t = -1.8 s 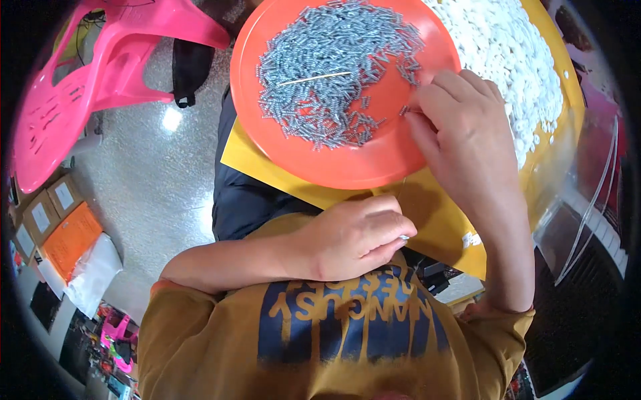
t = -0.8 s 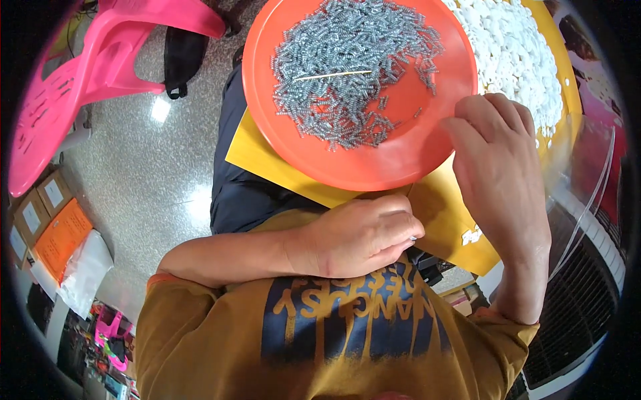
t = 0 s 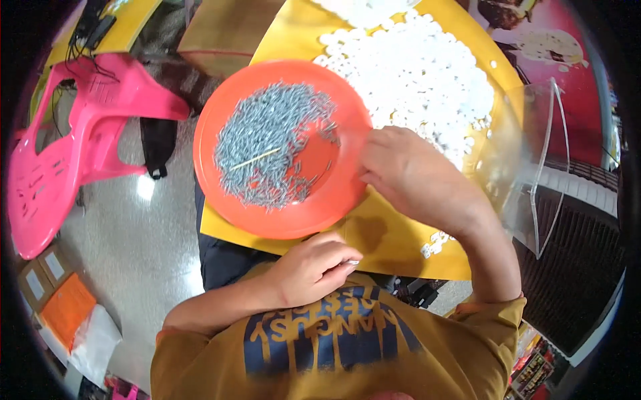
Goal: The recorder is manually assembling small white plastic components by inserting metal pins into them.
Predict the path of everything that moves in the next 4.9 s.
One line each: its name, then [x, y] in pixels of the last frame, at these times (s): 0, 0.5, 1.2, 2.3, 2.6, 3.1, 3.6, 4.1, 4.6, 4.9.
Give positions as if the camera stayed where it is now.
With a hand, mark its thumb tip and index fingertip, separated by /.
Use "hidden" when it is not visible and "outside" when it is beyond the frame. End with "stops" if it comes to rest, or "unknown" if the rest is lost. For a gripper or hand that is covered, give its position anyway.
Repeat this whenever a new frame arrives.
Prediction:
small white two-hole plastic insert: [354, 262] [351, 266] [373, 293] [370, 296] [368, 294] [373, 297] [347, 285] [365, 265] [360, 257] [366, 259]
small metal spring: hidden hidden [379, 292] [374, 297] [373, 295] [378, 298] [374, 281] [370, 266] [366, 259] [373, 261]
white oval plastic housing: hidden hidden hidden hidden hidden hidden [456, 186] [456, 186] [445, 177] [443, 183]
left hand: [351, 270]/[359, 259] [346, 271]/[350, 263] [365, 299]/[374, 282] [354, 303]/[363, 290] [357, 301]/[367, 289] [366, 304]/[372, 289] [338, 290]/[348, 282] [362, 269]/[363, 258] [356, 260]/[359, 249] [361, 261]/[365, 250]
right hand: [376, 177]/[377, 171] [378, 195]/[378, 190] [382, 297]/[399, 276] [381, 296]/[392, 297] [382, 295]/[392, 295] [386, 299]/[395, 297] [366, 297]/[374, 296] [420, 251]/[429, 244] [448, 184]/[453, 175] [447, 186]/[450, 180]

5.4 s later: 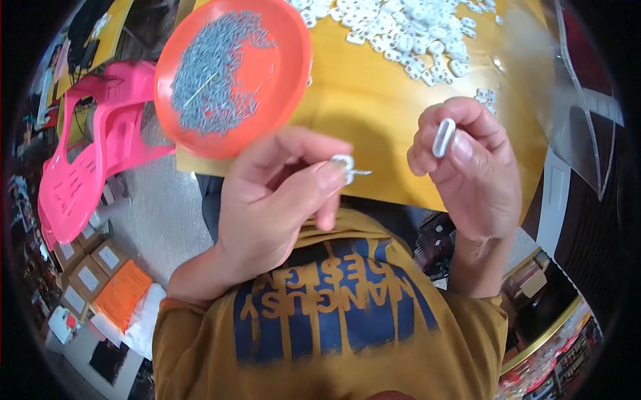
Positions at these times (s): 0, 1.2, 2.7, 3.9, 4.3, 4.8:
small white two-hole plastic insert: [344, 168] [341, 201] [347, 212] [347, 218] [342, 220] [336, 224]
small metal spring: [362, 172] [357, 205] hidden hidden hidden [349, 211]
white oval plastic housing: [444, 138] [373, 198] [366, 205] [358, 210] [354, 212] [384, 186]
left hand: [333, 170]/[340, 152] [330, 201]/[341, 181] [335, 216]/[345, 197] [333, 230]/[339, 194] [329, 230]/[329, 203] [326, 230]/[332, 201]
right hand: [459, 137]/[437, 109] [385, 222]/[392, 183] [372, 224]/[379, 200] [371, 228]/[370, 208] [366, 229]/[366, 210] [398, 199]/[398, 172]

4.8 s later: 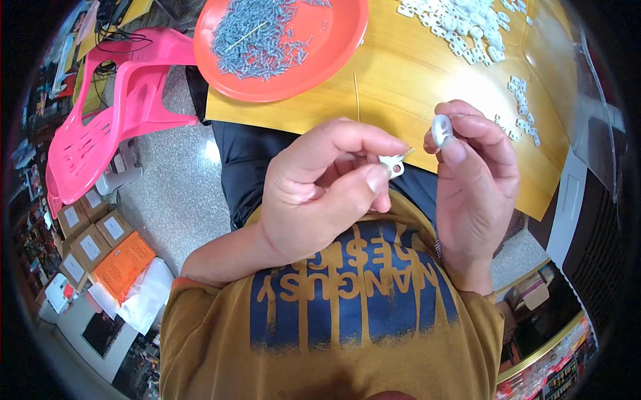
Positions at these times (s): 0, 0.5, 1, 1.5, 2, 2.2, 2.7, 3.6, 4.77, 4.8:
small white two-hole plastic insert: [392, 166] [394, 145] [380, 129] [386, 140] [385, 144] [385, 145] [393, 151] [403, 157] [406, 169] [407, 170]
small metal spring: [407, 153] [402, 148] [388, 145] [401, 143] [398, 144] [397, 146] [401, 150] hidden hidden hidden
white oval plastic housing: [442, 132] [427, 133] [421, 132] [420, 139] [414, 140] [412, 140] [415, 143] [416, 153] [418, 160] [419, 160]
left hand: [379, 174]/[390, 140] [373, 149]/[378, 135] [365, 124]/[377, 115] [374, 140]/[387, 118] [376, 145]/[382, 124] [377, 146]/[383, 127] [381, 161]/[385, 135] [387, 166]/[393, 144] [391, 180]/[405, 129] [390, 180]/[404, 129]
right hand: [454, 148]/[455, 120] [440, 148]/[442, 120] [436, 147]/[438, 119] [436, 151]/[431, 118] [426, 156]/[424, 124] [424, 156]/[424, 126] [419, 167]/[434, 135] [417, 176]/[427, 151] [408, 196]/[421, 147] [408, 197]/[421, 148]

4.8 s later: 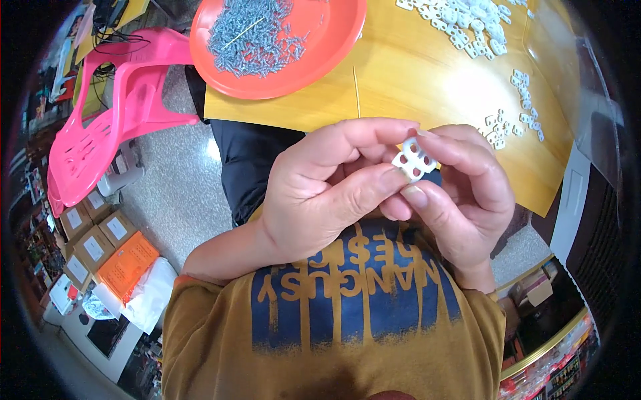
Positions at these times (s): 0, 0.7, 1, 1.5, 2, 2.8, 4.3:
small white two-hole plastic insert: [409, 165] [416, 173] [419, 177] [428, 167] [427, 156] hidden hidden
white oval plastic housing: [421, 155] [426, 170] [431, 176] [439, 172] [436, 159] hidden hidden
left hand: [391, 176]/[405, 122] [399, 193]/[412, 149] [406, 198]/[417, 161] [416, 191]/[432, 155] [411, 176]/[424, 141] unknown
right hand: [410, 194]/[422, 142] [419, 192]/[425, 148] [434, 193]/[430, 155] [439, 188]/[438, 149] [433, 173]/[442, 139] [502, 173]/[513, 159] [452, 65]/[448, 44]

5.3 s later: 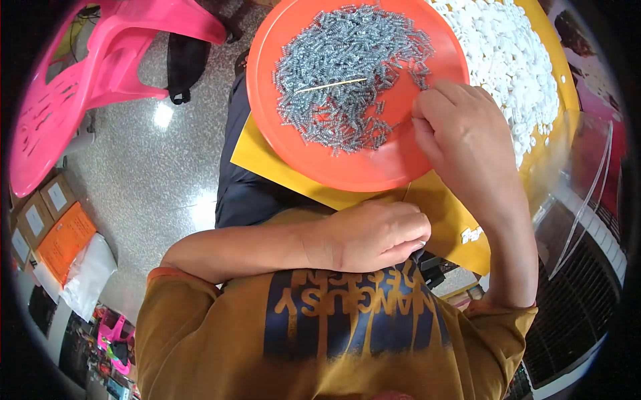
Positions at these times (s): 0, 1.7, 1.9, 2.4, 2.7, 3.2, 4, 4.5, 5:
small white two-hole plastic insert: [423, 243] [422, 277] [427, 278] [426, 271] [427, 273] [422, 263] [419, 224] [428, 219] [423, 226]
small metal spring: hidden hidden [429, 273] [426, 267] [426, 273] [430, 269] [423, 229] [433, 224] [428, 231]
left hand: [414, 246]/[418, 239] [400, 278]/[420, 266] [408, 284]/[426, 269] [408, 278]/[423, 262] [407, 279]/[424, 265] [415, 269]/[419, 250] [414, 226]/[419, 215] [425, 219]/[427, 208] [421, 226]/[421, 215]
right hand: [433, 120]/[435, 114] [429, 269]/[453, 267] [432, 274]/[458, 275] [430, 270]/[457, 266] [428, 275]/[453, 274] [422, 278]/[445, 256] [487, 214]/[496, 211] [511, 177]/[516, 173] [512, 174]/[516, 168]

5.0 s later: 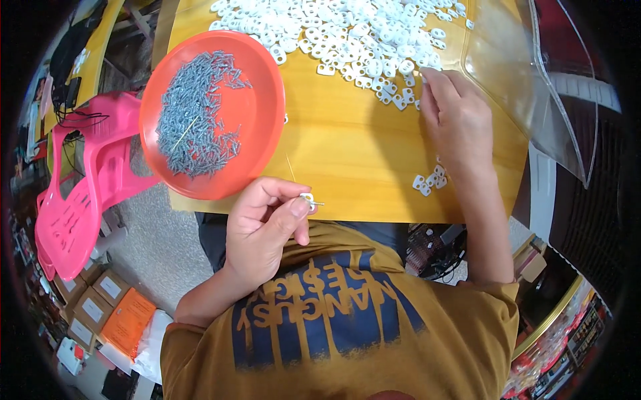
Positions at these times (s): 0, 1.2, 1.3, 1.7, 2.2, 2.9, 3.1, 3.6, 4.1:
small white two-hole plastic insert: [307, 201] [300, 226] [297, 234] [293, 237] [298, 246] [309, 238] [284, 222] [302, 221] [311, 268]
small metal spring: [319, 204] [315, 231] [309, 240] [304, 240] [313, 249] hidden hidden hidden hidden
white oval plastic housing: [424, 77] [330, 235] [329, 234] [321, 248] [328, 238] [334, 239] [306, 229] [322, 234] [320, 271]
left hand: [298, 203]/[302, 192] [287, 232]/[293, 212] [285, 238]/[293, 219] [282, 240]/[286, 219] [286, 250]/[288, 230] [296, 239]/[298, 228] [275, 222]/[277, 213] [291, 227]/[294, 210] [296, 273]/[306, 243]
right hand: [434, 87]/[432, 77] [347, 236]/[337, 202] [345, 238]/[338, 206] [340, 265]/[338, 239] [341, 257]/[346, 243] [332, 255]/[333, 225] [318, 244]/[315, 224] [327, 255]/[326, 234] [328, 285]/[317, 256]

